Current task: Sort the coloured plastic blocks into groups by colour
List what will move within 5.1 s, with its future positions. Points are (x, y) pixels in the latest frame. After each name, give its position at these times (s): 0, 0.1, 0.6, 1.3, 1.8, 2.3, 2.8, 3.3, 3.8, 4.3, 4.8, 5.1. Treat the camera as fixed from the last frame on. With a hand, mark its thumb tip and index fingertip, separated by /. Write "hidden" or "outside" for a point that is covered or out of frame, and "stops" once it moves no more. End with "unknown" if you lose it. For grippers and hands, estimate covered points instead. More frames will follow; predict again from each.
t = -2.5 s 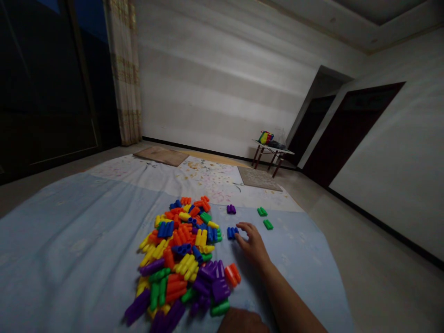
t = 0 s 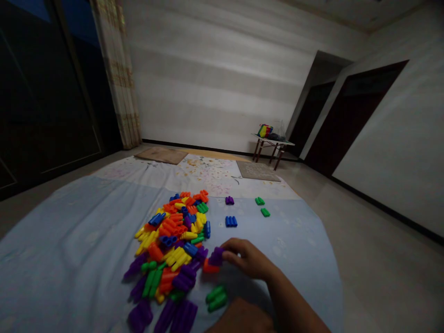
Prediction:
purple plastic block: (217, 256) (230, 244) (239, 243) (244, 226) (230, 202) (229, 200) (229, 209) stops
blue plastic block: (207, 229) (207, 229) (207, 229) (207, 229) (207, 229) (207, 229) (207, 229) (207, 229) (207, 229) (212, 230) (217, 245) (219, 248)
left hand: outside outside/(262, 332) (150, 220)/(153, 217) (125, 227)/(130, 227) (128, 228)/(133, 229) stops
right hand: (224, 256)/(218, 256) (234, 242)/(228, 242) (239, 239)/(241, 230) (245, 231)/(244, 219) (233, 203)/(233, 199) (230, 202)/(230, 197) (232, 213)/(229, 204) (229, 219)/(229, 213) (231, 222)/(231, 218) (217, 238)/(215, 225) (216, 259)/(220, 239) (226, 257)/(217, 243)

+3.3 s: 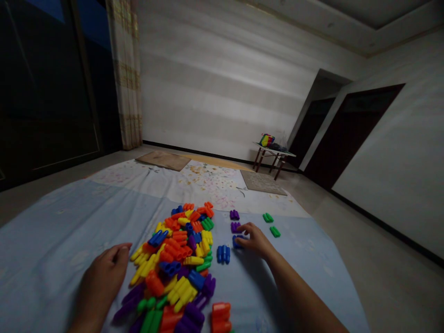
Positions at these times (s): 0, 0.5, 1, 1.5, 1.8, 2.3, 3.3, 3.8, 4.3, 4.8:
blue plastic block: (223, 254) (223, 254) (223, 255) (229, 275) (231, 279) (250, 270) (251, 274) stops
blue plastic block: (196, 279) (196, 279) (196, 279) (196, 279) (196, 279) (196, 279) (196, 279) (196, 278) (258, 244) (253, 247)
right hand: (238, 238)/(237, 230) (240, 242)/(239, 236) (226, 263)/(223, 245) (226, 291)/(229, 264) (238, 289)/(227, 270) (247, 280)/(249, 261) (243, 276)/(238, 267) (201, 294)/(198, 282) (258, 249)/(259, 241) (259, 249)/(256, 245)

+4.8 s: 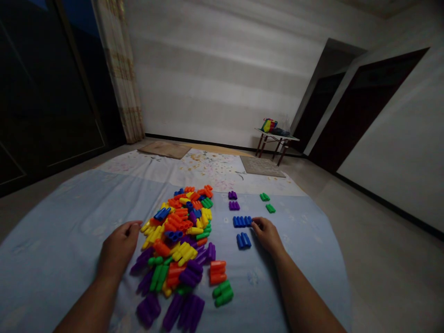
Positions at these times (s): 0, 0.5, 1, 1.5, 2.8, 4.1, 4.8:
orange plastic block: (218, 272) (218, 272) (219, 271) (223, 262) (275, 224) stops
right hand: (253, 223)/(251, 220) (246, 228)/(244, 225) (224, 267)/(212, 259) (228, 269)/(222, 261) (277, 229)/(271, 216) (274, 226)/(274, 217) (223, 257)/(216, 245)

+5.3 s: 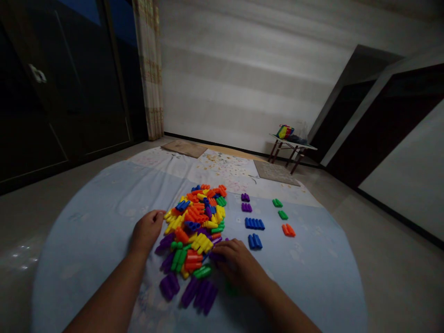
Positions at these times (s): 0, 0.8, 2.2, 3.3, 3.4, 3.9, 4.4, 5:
purple plastic block: (218, 258) (238, 261) (251, 199) stops
purple plastic block: (227, 245) (227, 245) (227, 245) (230, 244) (232, 244) (248, 216) (254, 208) (253, 208)
right hand: (220, 264)/(211, 252) (241, 256)/(236, 243) (254, 200)/(251, 193) (235, 247)/(228, 240) (235, 249)/(230, 239) (249, 223)/(247, 213) (256, 212)/(254, 205) (226, 237)/(225, 234)

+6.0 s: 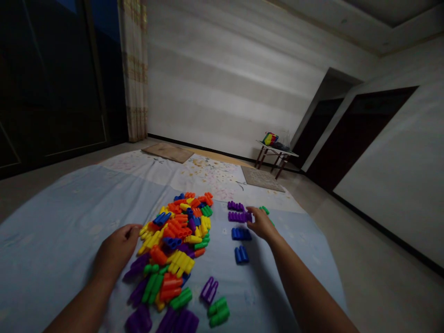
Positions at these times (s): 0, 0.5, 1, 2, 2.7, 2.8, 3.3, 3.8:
purple plastic block: (210, 290) (210, 290) (210, 290) (213, 275) (212, 272) (212, 269) (232, 214) (233, 216)
right hand: (250, 223)/(246, 209) (256, 224)/(250, 213) (253, 224)/(246, 213) (213, 290)/(204, 265) (215, 283)/(211, 272) (218, 275)/(212, 265) (237, 217)/(232, 211) (233, 223)/(229, 215)

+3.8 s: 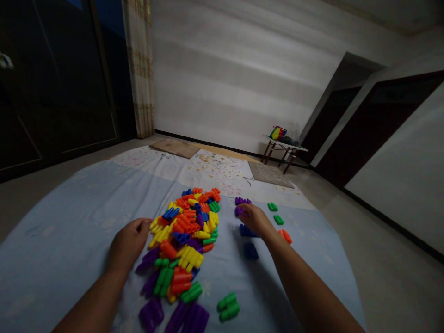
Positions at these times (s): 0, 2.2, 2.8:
green plastic block: (228, 306) (282, 220) (289, 222)
right hand: (241, 219)/(236, 210) (285, 220)/(282, 218) (259, 221)/(255, 217)

